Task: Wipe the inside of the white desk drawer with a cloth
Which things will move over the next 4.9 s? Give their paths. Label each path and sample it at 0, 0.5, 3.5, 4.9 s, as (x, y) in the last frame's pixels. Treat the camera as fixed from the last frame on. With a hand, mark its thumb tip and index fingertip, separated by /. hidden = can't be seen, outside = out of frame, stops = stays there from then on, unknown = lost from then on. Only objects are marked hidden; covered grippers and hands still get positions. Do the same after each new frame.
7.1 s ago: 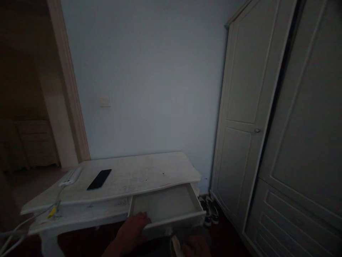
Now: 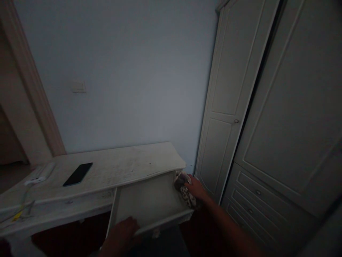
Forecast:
patterned grey-brown cloth: hidden (186, 204) (155, 192) (127, 203)
left hand: (135, 241)/(138, 231) (135, 239)/(139, 232) (141, 232)/(140, 215) (143, 233)/(140, 214)

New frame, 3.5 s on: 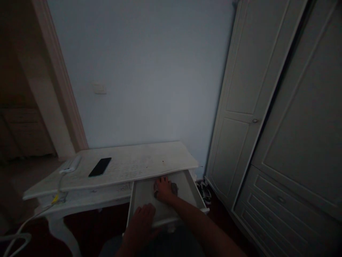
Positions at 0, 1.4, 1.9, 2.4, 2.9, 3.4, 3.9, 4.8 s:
patterned grey-brown cloth: (168, 189) (142, 197) (157, 213) (169, 182) (143, 193) (162, 220) (179, 207) (156, 194)
left hand: (155, 226)/(154, 210) (158, 227)/(155, 208) (159, 226)/(152, 200) unknown
right hand: (157, 194)/(155, 183) (140, 205)/(137, 196) (163, 222)/(153, 214) (169, 185)/(166, 177) (139, 198)/(135, 191) (143, 223)/(143, 220) (186, 210)/(176, 202) (157, 198)/(156, 186)

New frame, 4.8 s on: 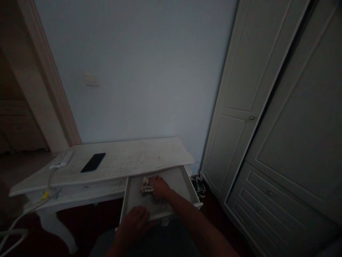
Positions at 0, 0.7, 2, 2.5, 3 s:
patterned grey-brown cloth: (151, 189) hidden (159, 182) (139, 191) (163, 209)
right hand: (152, 192)/(151, 182) (142, 215)/(140, 211) (155, 174)/(155, 171) (136, 197)/(135, 192) (148, 215)/(146, 214)

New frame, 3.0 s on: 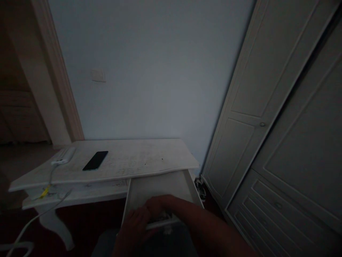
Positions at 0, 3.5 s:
patterned grey-brown cloth: (165, 214) (154, 183)
right hand: (149, 219)/(147, 219) (145, 183)/(146, 174)

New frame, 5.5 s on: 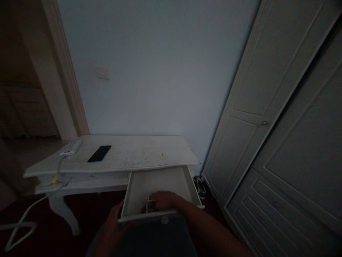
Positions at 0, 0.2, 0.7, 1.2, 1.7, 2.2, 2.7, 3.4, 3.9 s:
patterned grey-brown cloth: (151, 205) (132, 206) (165, 199) (152, 203) (162, 200) (157, 201) (154, 201) (172, 182) hidden
left hand: (131, 217)/(126, 201) (130, 217)/(126, 200) (143, 216)/(143, 191) (149, 207)/(152, 191) (155, 200)/(156, 198) (151, 196)/(153, 197) (150, 199)/(152, 195) (152, 227)/(152, 216) (151, 227)/(151, 221)
right hand: (153, 211)/(150, 207) (130, 211)/(130, 204) (170, 205)/(167, 196) (147, 208)/(143, 198) (160, 202)/(161, 193) (160, 207)/(157, 197) (157, 208)/(151, 201) (168, 179)/(170, 174) unknown

